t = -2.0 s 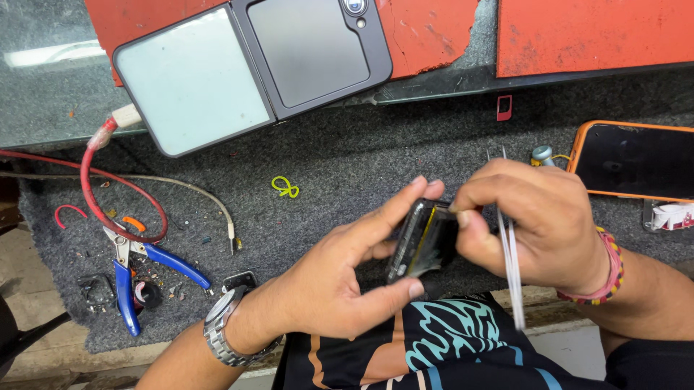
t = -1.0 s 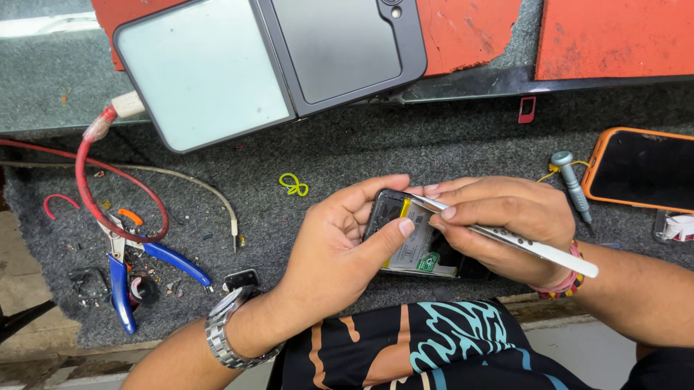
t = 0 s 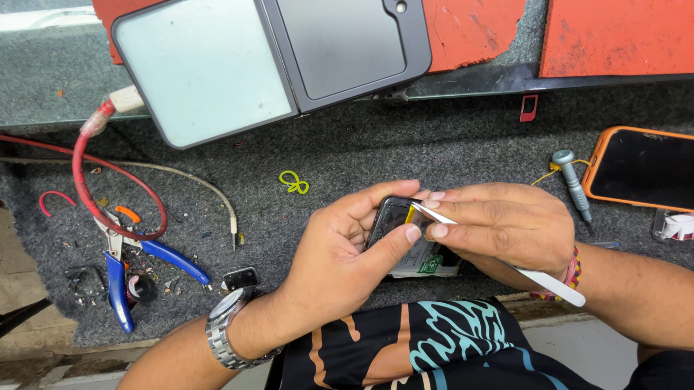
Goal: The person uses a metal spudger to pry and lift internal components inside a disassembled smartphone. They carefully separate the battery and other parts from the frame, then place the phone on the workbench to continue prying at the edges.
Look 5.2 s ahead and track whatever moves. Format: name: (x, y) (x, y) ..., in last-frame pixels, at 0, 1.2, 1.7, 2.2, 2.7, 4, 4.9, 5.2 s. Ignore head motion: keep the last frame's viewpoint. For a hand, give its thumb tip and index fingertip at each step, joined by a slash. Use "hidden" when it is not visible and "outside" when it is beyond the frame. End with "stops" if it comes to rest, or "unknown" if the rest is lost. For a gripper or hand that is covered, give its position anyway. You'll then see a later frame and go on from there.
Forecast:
disassembled black smartphone: (421, 241) (426, 243) (424, 239) (426, 202) (428, 195) (423, 263) (289, 181) (288, 182)
perforated metal tweezers: (499, 256) (526, 246) (502, 246) (620, 211) (566, 204) (556, 177) (474, 118) (497, 126)
left hand: (415, 231)/(421, 186) (416, 234)/(422, 188) (412, 226)/(417, 183) (395, 223)/(406, 179) (358, 218)/(362, 182) (388, 275)/(453, 246) (287, 192)/(291, 154) (289, 181)/(297, 155)
right hand: (436, 237)/(440, 226) (447, 222)/(475, 209) (437, 236)/(447, 221) (677, 225)/(565, 185) (507, 194)/(503, 166) (518, 173)/(465, 182) (430, 184)/(432, 169) (304, 296)/(283, 273)

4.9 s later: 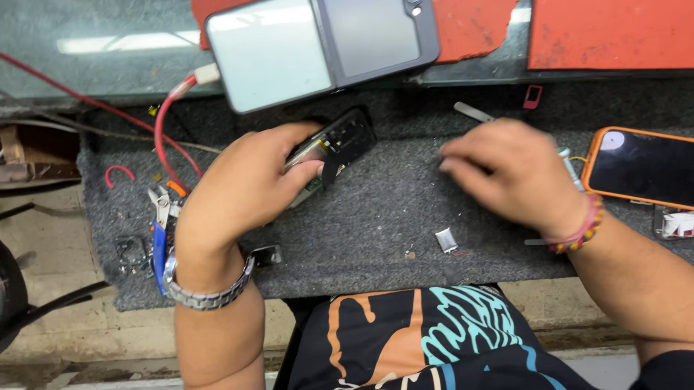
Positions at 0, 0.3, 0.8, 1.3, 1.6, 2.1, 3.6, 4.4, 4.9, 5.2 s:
disassembled black smartphone: (320, 159) (317, 162) (331, 168) (376, 191) (376, 188) (377, 192) (381, 190) stops
perforated metal tweezers: (483, 117) (501, 123) stops
small black camera lens cover: (266, 256) (266, 256) (308, 268) (424, 178) (423, 180) (425, 172) (404, 174) (401, 174) (411, 178) (410, 181)
left hand: (318, 167)/(323, 138) (320, 160)/(328, 139) (328, 163)/(340, 128) (382, 208)/(393, 167) (375, 196)/(387, 174) (375, 194)/(389, 177) (398, 197)/(385, 184) (400, 196)/(387, 181) (405, 197)/(385, 191) (405, 199)/(384, 196)
right hand: (443, 169)/(445, 155) (323, 273)/(305, 252) (310, 277)/(309, 268) (444, 180)/(434, 167) (446, 184)/(437, 172) (448, 178)/(438, 165) (418, 192)/(416, 172) (417, 199)/(408, 175) (429, 193)/(420, 166) (430, 193)/(419, 172)

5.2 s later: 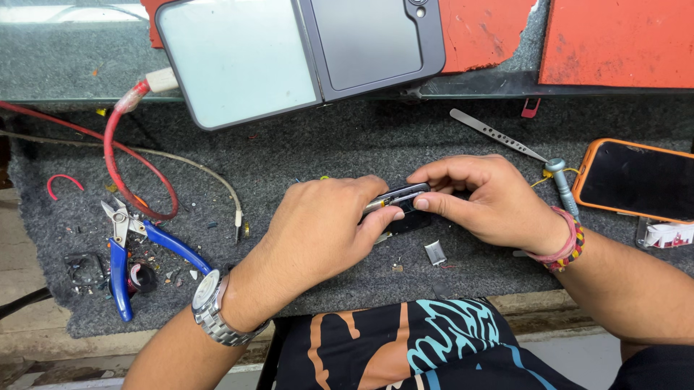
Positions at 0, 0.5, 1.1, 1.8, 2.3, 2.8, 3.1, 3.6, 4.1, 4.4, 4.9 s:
disassembled black smartphone: (375, 207) (376, 209) (378, 220) (385, 237) (386, 236) (387, 203) (388, 208) (392, 199) (380, 184) stops
perforated metal tweezers: (498, 135) (498, 135) (498, 135) (498, 135) (498, 135) (498, 135) (498, 137) (534, 182) (484, 209) (480, 207) (477, 218)
small black camera lens cover: (406, 197) (406, 199) (408, 200) (416, 205) (422, 202) (433, 181) (413, 161) stops
left hand: (399, 214)/(377, 209) (399, 215)/(378, 201) (400, 216)/(382, 203) (393, 202)/(396, 198) (391, 207)/(395, 205) (375, 184)/(379, 156) (391, 205)/(393, 170) (391, 238)/(408, 175) (386, 229)/(394, 158) (386, 226)/(393, 157) (381, 213)/(389, 161)
right hand: (422, 204)/(411, 181) (421, 208)/(407, 179) (421, 207)/(401, 186) (414, 194)/(397, 189) (410, 220)/(398, 189) (440, 194)/(433, 157) (502, 165)/(516, 132) (490, 199)/(494, 183) (458, 221)/(459, 217) (452, 221)/(460, 217) (449, 229)/(460, 226)

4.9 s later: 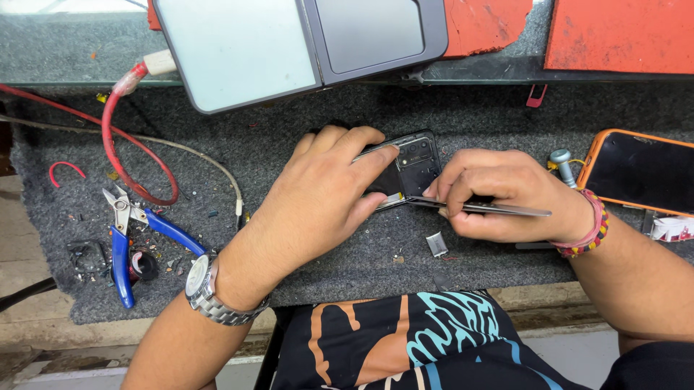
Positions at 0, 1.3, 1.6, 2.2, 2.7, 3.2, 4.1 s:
perforated metal tweezers: (480, 207) (498, 183) (497, 175) (510, 171) (508, 171) (505, 167) (511, 141)
left hand: (384, 203)/(393, 151) (385, 198)/(392, 166) (386, 199)/(403, 158) (402, 219)/(413, 153) stops
right hand: (452, 220)/(463, 217) (456, 193)/(468, 188) (454, 180)/(470, 177) (463, 168)/(485, 167) (459, 167)/(481, 168) (456, 158)/(480, 163) (465, 154)/(490, 151)

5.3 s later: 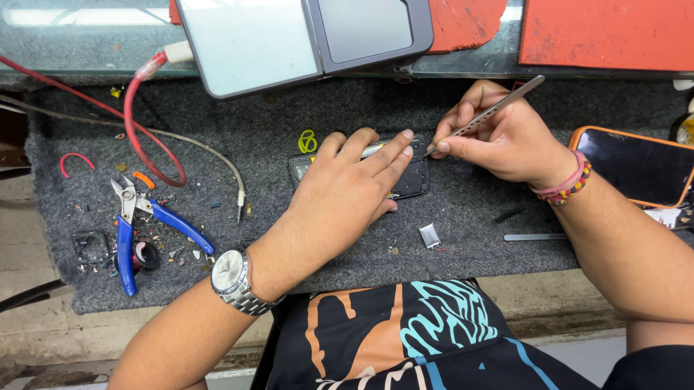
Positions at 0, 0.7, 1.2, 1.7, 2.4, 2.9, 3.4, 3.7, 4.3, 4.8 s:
perforated metal tweezers: (485, 116) (489, 120) (488, 119) (484, 123) (486, 128) (485, 132) (488, 131) (485, 137) (487, 140) (487, 134)
right hand: (448, 144)/(465, 123) (450, 141)/(470, 123) (449, 143)/(470, 128) (446, 148)/(464, 135) (447, 148)/(465, 138) (445, 152)/(463, 143) stops

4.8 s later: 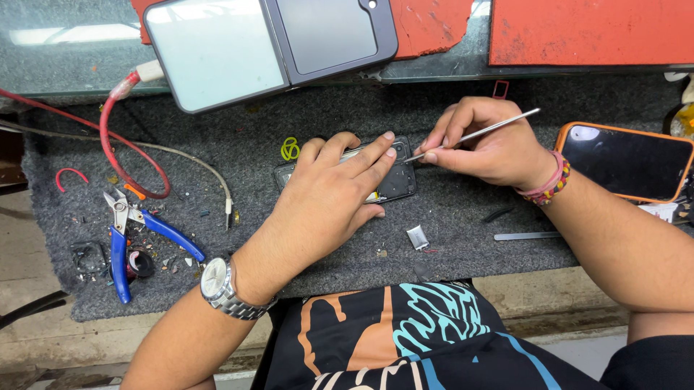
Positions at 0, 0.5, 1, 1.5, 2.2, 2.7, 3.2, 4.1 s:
disassembled black smartphone: (347, 175) (347, 175) (348, 176) (347, 175) (361, 172) (354, 168) (360, 173) (354, 178)
perforated metal tweezers: (472, 135) (470, 145) (470, 140) (468, 166) (481, 148) (490, 171) (465, 143) (495, 129)
left hand: (377, 216)/(391, 153) (384, 209)/(391, 152) (384, 209)/(393, 152) (395, 201)/(395, 171) (374, 181)/(371, 154) (393, 207)/(368, 200) (372, 190)/(369, 159) (372, 180)/(370, 158)
right hand: (432, 158)/(451, 150) (430, 165)/(450, 159) (433, 162)/(453, 153) (432, 185)/(450, 174) (438, 171)/(448, 155) (442, 183)/(455, 173) (421, 149)/(432, 134) (447, 152)/(453, 143)

